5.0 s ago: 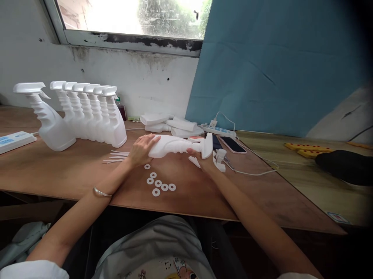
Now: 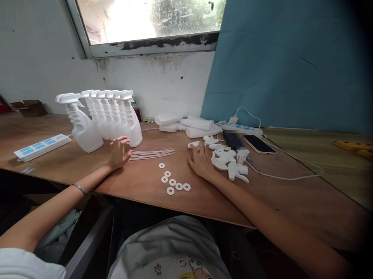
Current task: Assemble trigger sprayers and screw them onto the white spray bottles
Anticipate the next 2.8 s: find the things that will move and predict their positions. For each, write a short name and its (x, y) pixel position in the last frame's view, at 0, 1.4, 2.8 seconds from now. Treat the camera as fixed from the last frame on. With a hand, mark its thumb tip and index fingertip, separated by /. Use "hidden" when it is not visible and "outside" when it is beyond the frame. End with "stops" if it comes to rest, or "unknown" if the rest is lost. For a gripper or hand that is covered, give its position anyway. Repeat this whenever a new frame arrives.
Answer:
white trigger sprayer head: (194, 145) (182, 152) (178, 153)
white ring washer: (162, 165) hidden (156, 154)
left hand: (131, 151)/(130, 142) (174, 164)/(179, 156) (160, 161)/(161, 158)
right hand: (190, 157)/(191, 146) (185, 159)/(181, 150) (185, 156)/(184, 155)

